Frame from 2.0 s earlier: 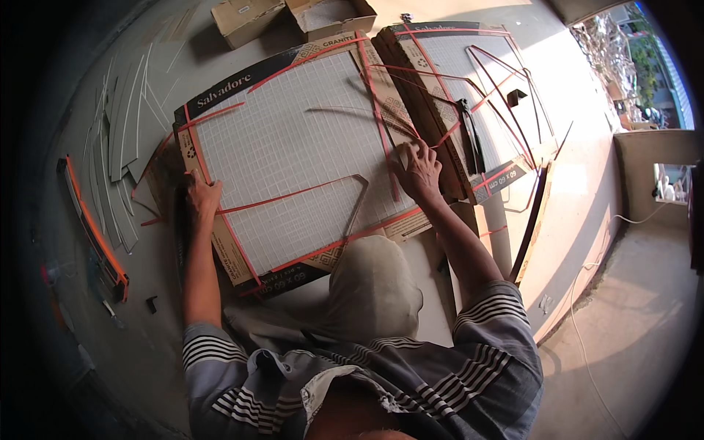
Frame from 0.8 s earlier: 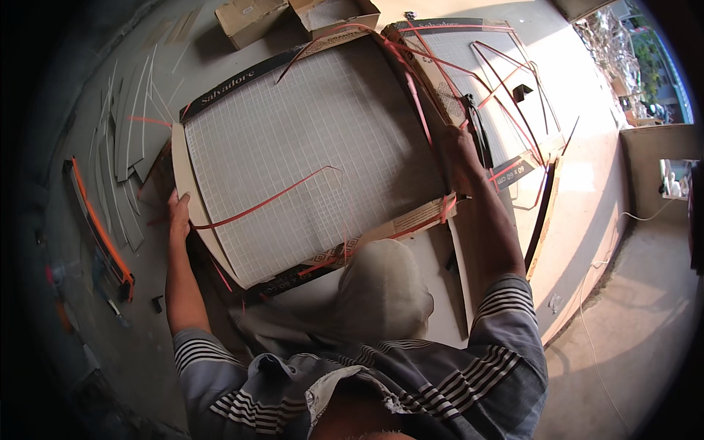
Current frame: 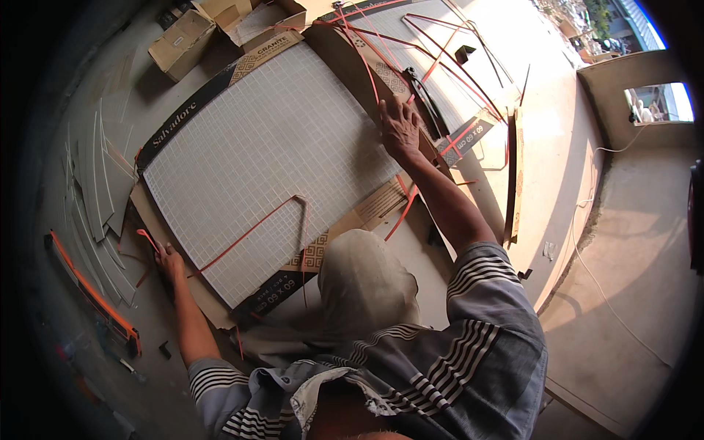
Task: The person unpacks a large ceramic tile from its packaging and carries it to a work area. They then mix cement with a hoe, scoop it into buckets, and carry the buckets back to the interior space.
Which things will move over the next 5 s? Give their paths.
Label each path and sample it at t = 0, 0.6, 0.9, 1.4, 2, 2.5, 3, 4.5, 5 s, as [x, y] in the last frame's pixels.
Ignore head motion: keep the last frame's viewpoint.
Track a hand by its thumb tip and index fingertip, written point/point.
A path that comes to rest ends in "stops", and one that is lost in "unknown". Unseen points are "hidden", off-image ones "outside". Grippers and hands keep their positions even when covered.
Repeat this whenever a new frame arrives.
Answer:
large square ceramic tile: [267, 167] [267, 167] [267, 167] [267, 167] [267, 167] [267, 167] [278, 180] [274, 184] [272, 174]
Salvadore cardboard tile packaging: [275, 170] [272, 180] [279, 195] [276, 197] [279, 200] [276, 191] stops
left hand: [167, 243]/[157, 239] [274, 313]/[250, 306] [281, 330]/[270, 323] [297, 318]/[276, 307] [255, 313]/[242, 312] [253, 320]/[238, 316] [247, 305]/[231, 306] [245, 305]/[231, 306] [249, 294]/[234, 301]
right hand: [386, 120]/[386, 100] [386, 209]/[391, 189] [413, 232]/[403, 224] [408, 209]/[406, 198] [400, 164]/[414, 146] [417, 166]/[415, 156] [418, 174]/[417, 163] [411, 178]/[417, 171] [411, 158]/[421, 164]

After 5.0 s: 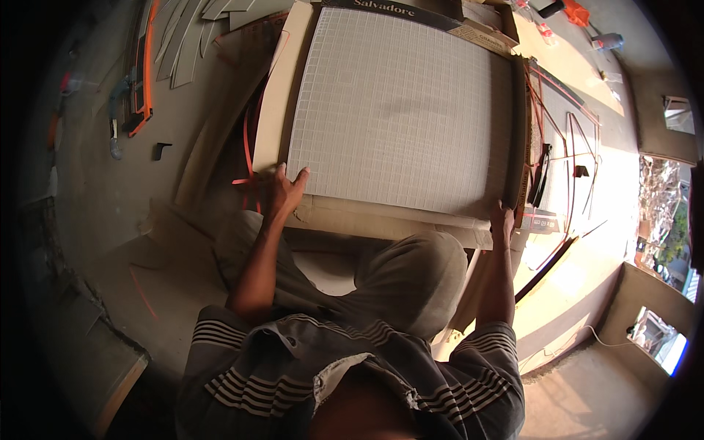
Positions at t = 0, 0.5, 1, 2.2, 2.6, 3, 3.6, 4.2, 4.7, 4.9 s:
large square ceramic tile: [401, 112] [399, 112] [397, 112] [395, 121] [400, 134] [409, 143] [431, 112] [452, 171] [442, 136] [444, 135]
left hand: [305, 171]/[279, 166] [304, 163]/[279, 166] [286, 157]/[270, 167] [274, 155]/[257, 170] [263, 173]/[250, 185] [244, 187]/[223, 204] [232, 114]/[207, 146] [191, 178]/[183, 211] [200, 98]/[196, 130] [200, 85]/[199, 124]
right hand: [499, 198]/[498, 210] [489, 202]/[493, 212] [487, 203]/[489, 215] [477, 214]/[473, 230] [490, 233]/[484, 247] [514, 252]/[508, 268] [548, 223]/[546, 217] [581, 264]/[576, 248] [603, 220]/[593, 220] [599, 218]/[587, 211]

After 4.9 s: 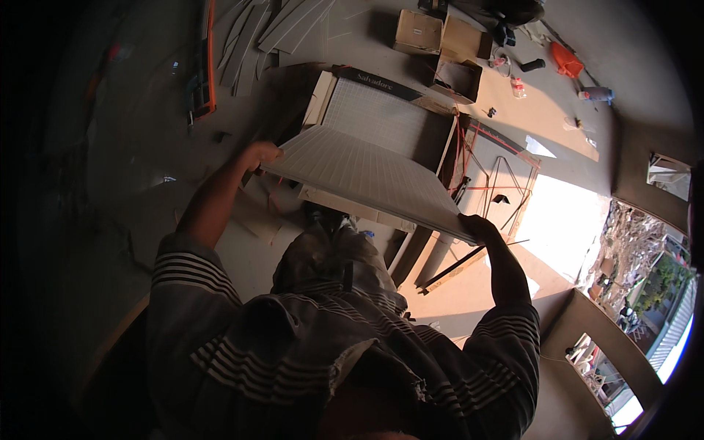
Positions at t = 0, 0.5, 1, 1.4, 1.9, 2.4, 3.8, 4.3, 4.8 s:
large square ceramic tile: [365, 177] [367, 184] [360, 194] [362, 194] [357, 229] [324, 271] [175, 255] [131, 233] [110, 211]
left hand: [284, 153]/[279, 161] [284, 160]/[275, 162] [281, 169]/[274, 173] [287, 170]/[280, 170] [276, 214]/[273, 212] [261, 295]/[261, 293] [178, 304]/[185, 307] [131, 272]/[136, 275] [109, 250]/[114, 254]
right hand: [462, 227]/[460, 222] [453, 229]/[450, 237] [441, 226]/[439, 217] [440, 211]/[448, 218] [442, 241]/[446, 240] [401, 233]/[410, 232] [173, 196]/[183, 183] [131, 185]/[141, 174] [112, 165]/[120, 157]

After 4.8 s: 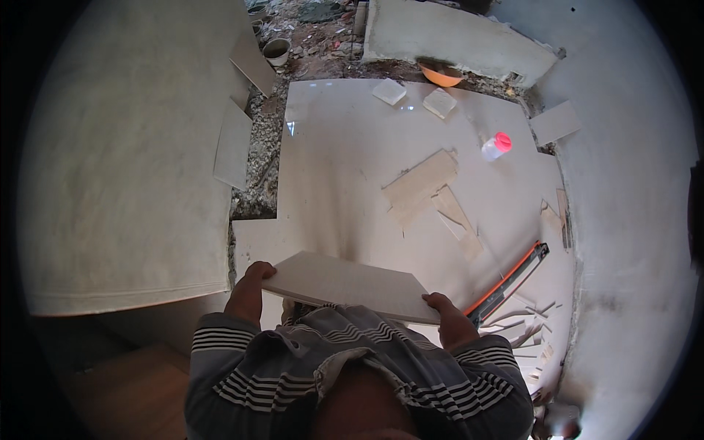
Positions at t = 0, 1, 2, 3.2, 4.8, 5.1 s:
large square ceramic tile: [348, 285] [336, 133] [317, 64] [307, 30] [370, 9] [374, 11]
left hand: [276, 271]/[268, 273] [275, 123]/[268, 130] [268, 64]/[262, 71] [270, 46]/[266, 57] [336, 6]/[332, 12] [339, 8]/[334, 13]
right hand: [421, 296]/[428, 302] [402, 141]/[412, 151] [369, 64]/[377, 70] [329, 16]/[333, 18] [405, 11]/[413, 14] [408, 13]/[417, 16]

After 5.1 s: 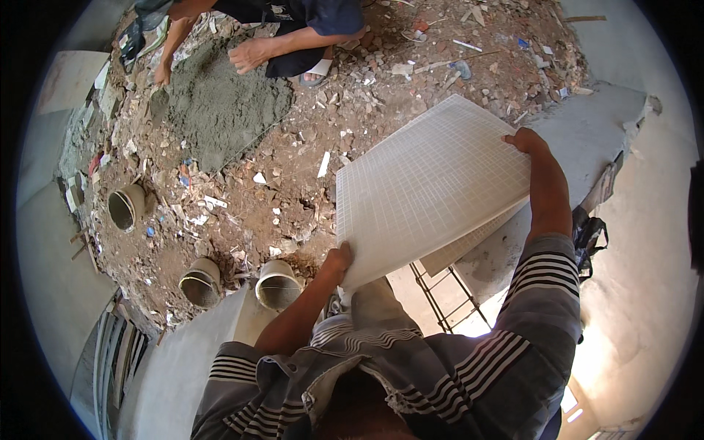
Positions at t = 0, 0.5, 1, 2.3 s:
left hand: [347, 240]/[348, 257] [369, 233]/[372, 242] [380, 249]/[377, 261] [390, 259]/[395, 270]
right hand: [504, 140]/[518, 137] [503, 123]/[517, 119] [507, 134]/[520, 131] [509, 147]/[519, 148]

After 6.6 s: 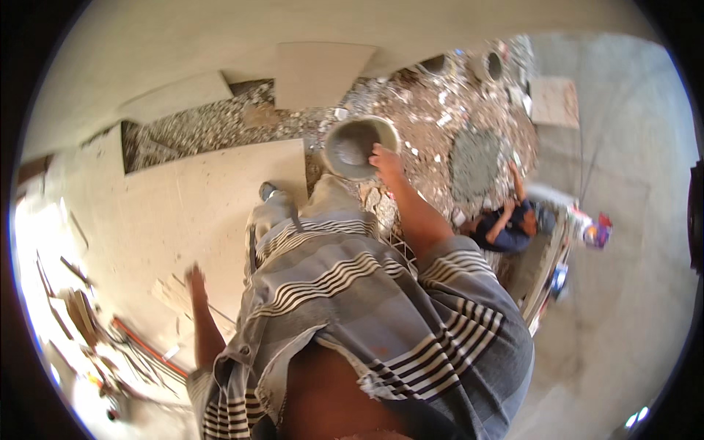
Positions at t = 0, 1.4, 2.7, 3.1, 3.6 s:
cement-stained bucket with wire handle: [359, 147] [274, 148] [197, 236] [186, 298] [207, 305]
cement-stained bucket with yellow handle: [432, 64] [432, 64] [389, 167] [286, 144] [168, 139]
left hand: [198, 265]/[197, 265] [222, 170]/[226, 180] [183, 274]/[183, 273] [180, 315]/[187, 311] [211, 332]/[214, 328]
right hand: [374, 151]/[374, 149] [434, 94]/[433, 100] [414, 144]/[410, 149] [308, 128]/[311, 143] [165, 128]/[179, 127]

